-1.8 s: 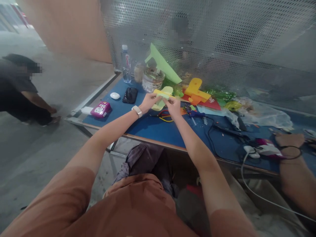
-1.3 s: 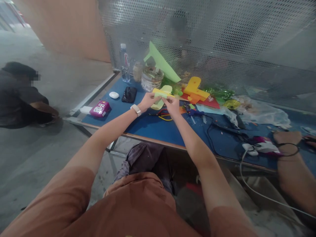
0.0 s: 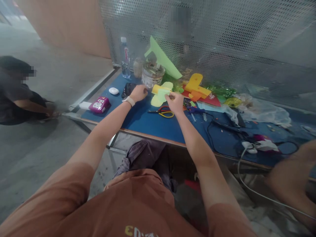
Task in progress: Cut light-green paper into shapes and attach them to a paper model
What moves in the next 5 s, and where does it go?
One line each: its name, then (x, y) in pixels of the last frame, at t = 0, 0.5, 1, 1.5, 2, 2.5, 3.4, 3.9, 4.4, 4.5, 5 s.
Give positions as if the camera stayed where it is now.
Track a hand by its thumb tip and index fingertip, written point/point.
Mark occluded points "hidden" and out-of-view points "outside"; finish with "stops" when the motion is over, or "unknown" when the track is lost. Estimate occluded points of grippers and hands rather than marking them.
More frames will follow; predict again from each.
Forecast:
light-green rounded paper piece: (163, 95) (177, 96) (168, 99) (164, 96) (163, 100) (163, 101) (163, 99) (165, 91) (172, 96) (170, 95) (164, 87)
dark blue hot glue gun: (195, 110) hidden hidden hidden (193, 108) (193, 105) (193, 95) (185, 96) (189, 95) stops
left hand: (148, 94)/(148, 92) (153, 97)/(156, 93) (166, 104)/(166, 96) (162, 98)/(161, 91) (159, 98)/(161, 95) (159, 99)/(161, 97) (160, 98)/(158, 98) (165, 93)/(162, 92) (161, 103)/(163, 101) (163, 100)/(163, 100) (163, 89)/(160, 94)
right hand: (161, 93)/(168, 99) (175, 94)/(180, 97) (165, 99)/(171, 102) (171, 100)/(176, 102) (194, 113)/(191, 107) (195, 110)/(194, 105) (179, 92)/(182, 97) (166, 93)/(174, 94) (167, 94)/(177, 93) (166, 93)/(176, 93) (170, 89)/(174, 93)

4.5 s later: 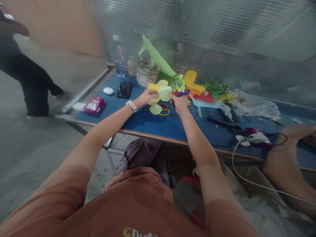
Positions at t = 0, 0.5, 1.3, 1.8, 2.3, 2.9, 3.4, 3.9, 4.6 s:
light-green rounded paper piece: (165, 93) (159, 85) (160, 84) (160, 85) (161, 85) (161, 85) (161, 86) (161, 86) (161, 90)
left hand: (159, 99)/(159, 99) (158, 88)/(155, 93) (157, 90)/(152, 97) (157, 91)/(153, 98) (157, 91)/(153, 98) (156, 91)/(152, 99) stops
right hand: (161, 92)/(171, 91) (165, 87)/(169, 91) (166, 90)/(168, 98) (165, 90)/(167, 97) (163, 92)/(167, 100) (165, 92)/(169, 102) (166, 93)/(171, 101) (166, 94)/(171, 96) (167, 94)/(175, 97)

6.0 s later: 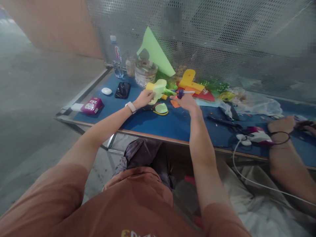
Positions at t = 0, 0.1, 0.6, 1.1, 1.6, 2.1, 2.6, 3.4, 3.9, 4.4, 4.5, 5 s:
dark blue hot glue gun: (180, 94) (180, 94) (181, 93) (179, 95) (177, 96) (176, 95) (176, 95) (176, 96) (176, 96) (187, 99) (185, 103) (191, 106)
right hand: (167, 96)/(175, 97) (167, 97)/(175, 98) (167, 93)/(174, 95) (166, 98)/(175, 99) (164, 98)/(173, 100) (163, 98)/(171, 99) (162, 97)/(172, 99) (163, 99)/(171, 99) (165, 99)/(172, 100) (186, 104)/(186, 100) (188, 107)/(186, 102) (162, 108)/(161, 105)

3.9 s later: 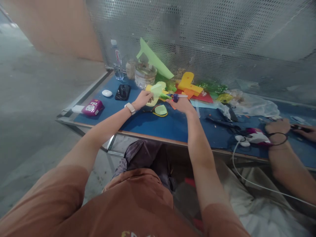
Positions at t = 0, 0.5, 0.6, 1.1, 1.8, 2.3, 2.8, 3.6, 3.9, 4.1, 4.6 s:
light-green rounded paper piece: (157, 90) (156, 90) (156, 90) (156, 91) (158, 92) (160, 97) (159, 99) (159, 93) stops
light-green rounded paper piece: (161, 110) (161, 110) (161, 110) (160, 111) (161, 102) (160, 100) (159, 102) (159, 94) stops
dark blue hot glue gun: (175, 98) (186, 101) (185, 104) (190, 107) stops
left hand: (153, 94)/(152, 101) (151, 93)/(150, 99) (151, 94)/(150, 99) (152, 94)/(151, 99) (154, 96)/(152, 102) (155, 100)/(151, 104) (157, 98)/(156, 103) (160, 96)/(154, 101) stops
right hand: (164, 100)/(172, 102) (185, 106)/(185, 102) (187, 109)/(185, 104) (162, 110)/(160, 107) (160, 99)/(160, 101) (163, 96)/(160, 97) (161, 97)/(159, 97) (157, 95)/(164, 100) stops

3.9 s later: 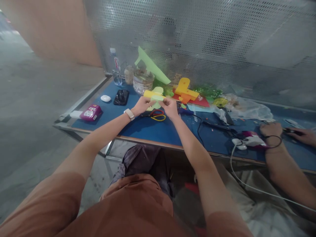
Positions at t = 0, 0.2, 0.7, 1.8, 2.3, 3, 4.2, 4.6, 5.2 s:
light-green rounded paper piece: (157, 99) (158, 98) (158, 98) (158, 98) (157, 98) (157, 99) hidden (155, 105) (156, 106)

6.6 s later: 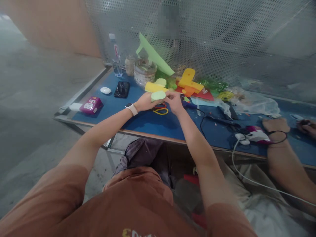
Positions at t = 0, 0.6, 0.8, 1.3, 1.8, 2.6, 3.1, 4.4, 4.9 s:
light-green rounded paper piece: (159, 95) (162, 92) (163, 92) (163, 91) (164, 92) (165, 90) (172, 84) stops
light-green rounded paper piece: (159, 96) (162, 93) (163, 93) (163, 92) (164, 92) (165, 90) (168, 86) (173, 86) (171, 86)
left hand: (164, 102)/(157, 102) (163, 99)/(154, 102) (164, 99)/(157, 102) (163, 97)/(156, 102) (165, 97)/(158, 101) (163, 91)/(155, 97) (162, 96)/(161, 96) (154, 94)/(154, 93) (148, 94)/(150, 92)
right hand: (157, 96)/(162, 98) (160, 95)/(164, 97) (158, 96)/(162, 96) (158, 94)/(162, 93) (159, 96)/(161, 94) (159, 92)/(163, 94) (166, 84)/(168, 89) (170, 89)/(174, 84) (169, 83)/(171, 82)

